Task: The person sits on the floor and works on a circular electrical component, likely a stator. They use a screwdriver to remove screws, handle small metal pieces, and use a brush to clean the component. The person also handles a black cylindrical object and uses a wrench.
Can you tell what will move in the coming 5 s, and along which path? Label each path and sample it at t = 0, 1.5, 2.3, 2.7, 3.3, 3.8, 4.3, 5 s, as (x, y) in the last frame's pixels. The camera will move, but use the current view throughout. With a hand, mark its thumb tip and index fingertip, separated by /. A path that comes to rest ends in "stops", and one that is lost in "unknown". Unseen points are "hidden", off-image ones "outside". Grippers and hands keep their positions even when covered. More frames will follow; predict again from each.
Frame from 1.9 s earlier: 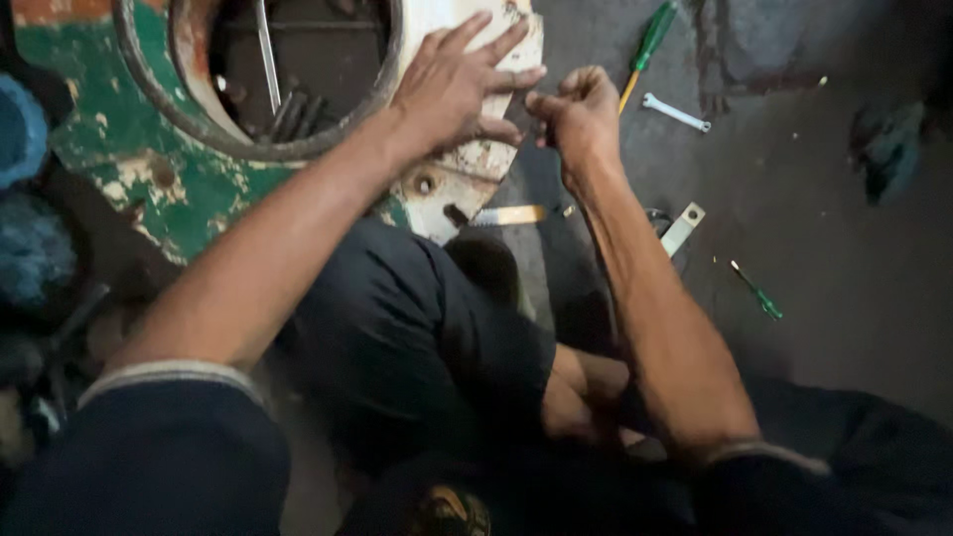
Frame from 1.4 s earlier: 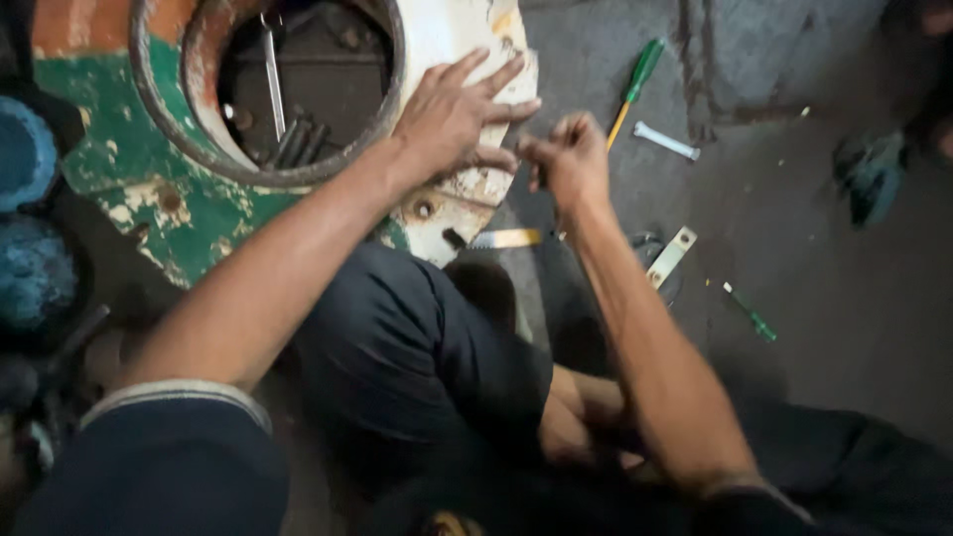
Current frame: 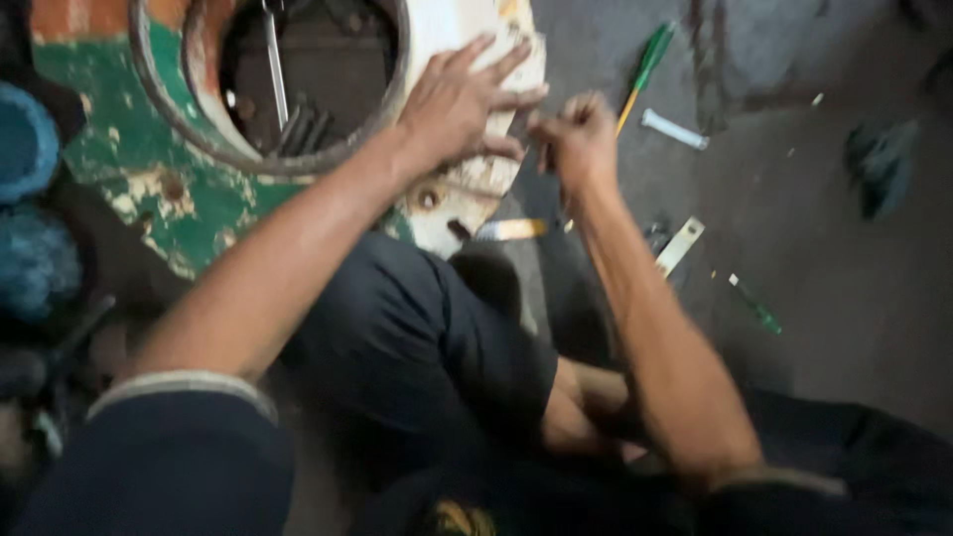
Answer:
right hand: (530, 117)/(566, 118) (525, 115)/(583, 124) (520, 131)/(579, 137) (524, 122)/(578, 132) (521, 127)/(575, 131) (517, 124)/(573, 129) (523, 116)/(580, 126) (525, 112)/(574, 120)

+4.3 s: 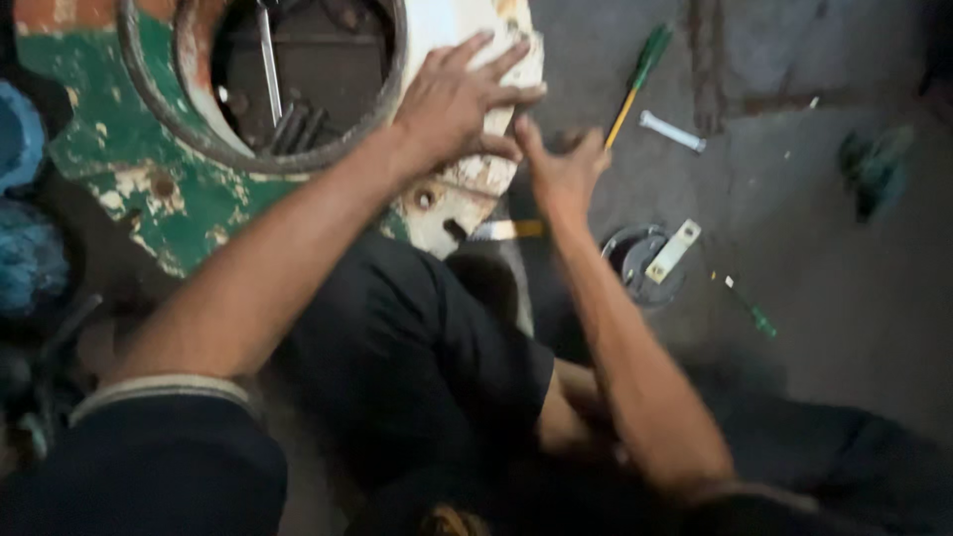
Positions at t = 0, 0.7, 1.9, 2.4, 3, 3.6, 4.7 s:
right hand: (529, 110)/(587, 121) (531, 106)/(580, 115) (533, 110)/(580, 125) (530, 118)/(579, 132) (528, 116)/(572, 136) (530, 110)/(565, 139) (564, 156)/(565, 150)

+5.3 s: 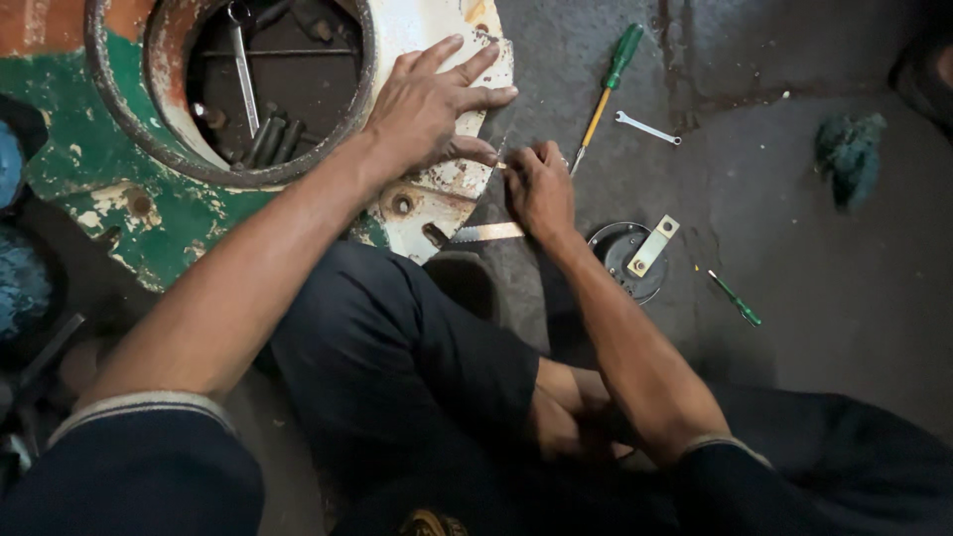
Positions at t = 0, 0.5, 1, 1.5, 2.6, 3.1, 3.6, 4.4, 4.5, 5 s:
black cylindrical ignition coil with cable: (316, 21) (316, 21) (316, 21) (316, 21) (316, 21) (316, 21) (316, 21) (322, 12) (313, 20) (12, 4)
small brass contact piece: (502, 165) hidden hidden hidden (556, 249) stops
left hand: (489, 168)/(507, 94) (489, 165)/(504, 93) (487, 164)/(504, 90) (488, 163)/(503, 90) (483, 161)/(500, 90) (492, 152)/(505, 81) (305, 4)/outside (335, 1)/(315, 9) (323, 1)/(316, 3) outside
right hand: (506, 171)/(511, 159) (499, 174)/(510, 163) (508, 182)/(509, 170) (526, 190)/(515, 177) (581, 246)/(581, 237) (622, 282)/(624, 273) (636, 294)/(636, 284) (637, 284)/(639, 272) (634, 285)/(636, 271) (639, 295)/(639, 280)

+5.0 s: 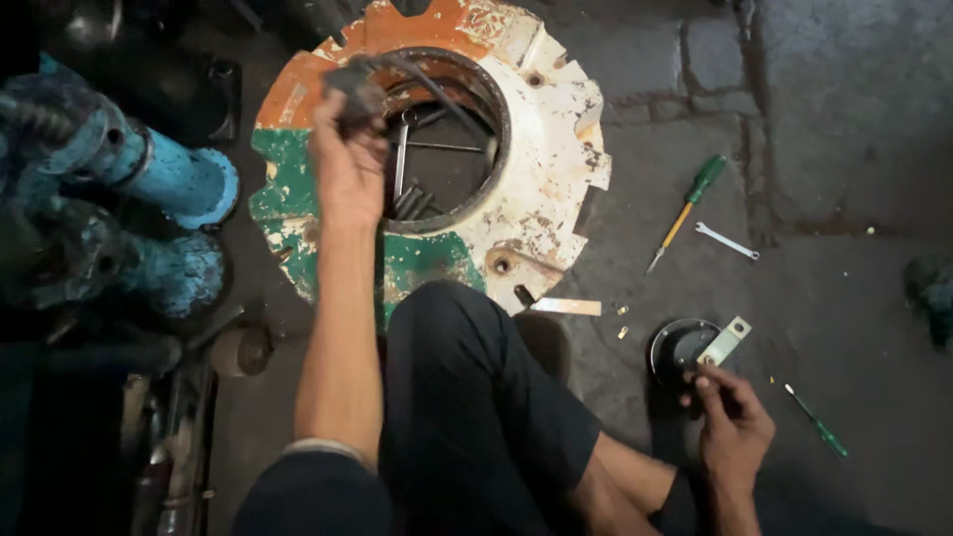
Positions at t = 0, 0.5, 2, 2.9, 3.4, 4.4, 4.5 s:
black cylindrical ignition coil with cable: (354, 98) (673, 341) (677, 367) (721, 400) (736, 407) stops
left hand: (335, 99)/(345, 95) (541, 305)/(541, 250) (631, 384)/(623, 342) (701, 420)/(684, 368) (699, 405)/(703, 370) (696, 427)/(696, 390) (692, 421)/(691, 387)
right hand: (702, 381)/(702, 368) (801, 407)/(744, 351) (828, 419)/(771, 389) (657, 429)/(719, 373) (676, 414)/(732, 383) (705, 453)/(704, 394) (699, 450)/(704, 393)

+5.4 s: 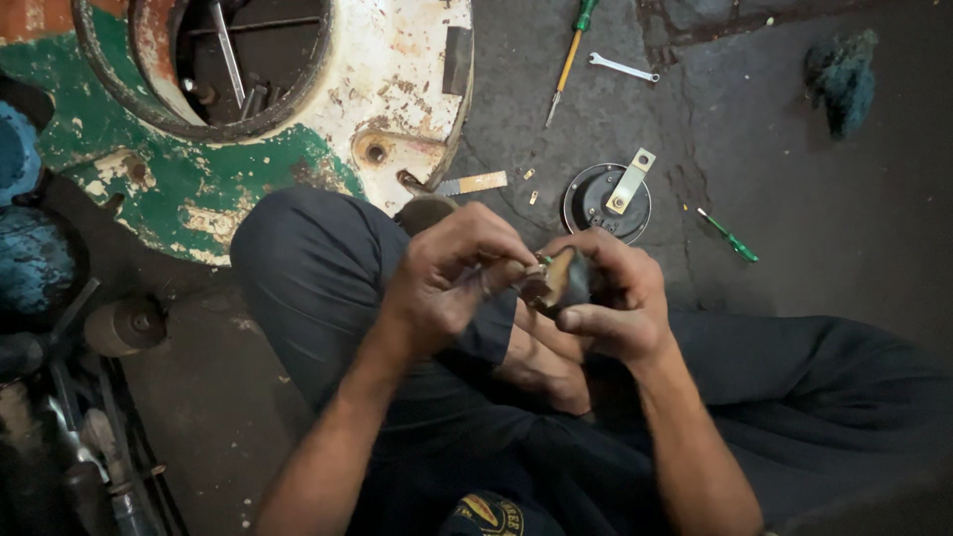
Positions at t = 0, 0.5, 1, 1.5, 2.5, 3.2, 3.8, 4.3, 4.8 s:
black cylindrical ignition coil with cable: (563, 281) (565, 247) (563, 225) (565, 239) outside outside hidden hidden hidden
left hand: (523, 270)/(525, 262) (533, 251)/(524, 199) (558, 267)/(544, 200) (565, 271)/(557, 216) outside outside (206, 56)/(231, 43) (296, 47)/(296, 7) (281, 21)/(284, 18)
right hand: (562, 322)/(548, 255) (596, 261)/(555, 222) (604, 227)/(557, 199) (610, 239)/(568, 171) (493, 382)/(502, 310) (508, 345)/(527, 312) unknown

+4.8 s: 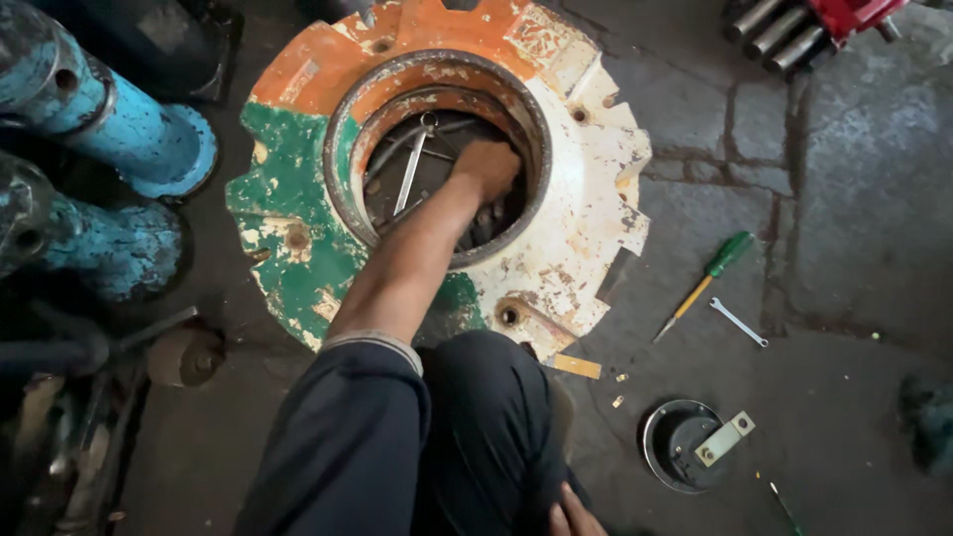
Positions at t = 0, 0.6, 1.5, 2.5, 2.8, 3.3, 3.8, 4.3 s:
round black horn with metal bracket: (685, 444) (685, 444) (685, 444) (709, 407) (707, 400) (702, 403) (698, 410) hidden
left hand: (501, 177)/(501, 174) (436, 143)/(428, 135) (441, 141)/(431, 130) (687, 396)/(680, 380) (684, 415)/(695, 382) (679, 413)/(705, 392) (682, 402)/(712, 375) (704, 445)/(716, 400)
right hand: (553, 509)/(560, 495) (544, 524)/(575, 490) (559, 510)/(592, 471) (736, 438)/(748, 424) (732, 437)/(746, 416) (762, 428)/(761, 425) (771, 429)/(771, 430) (704, 385)/(711, 376)

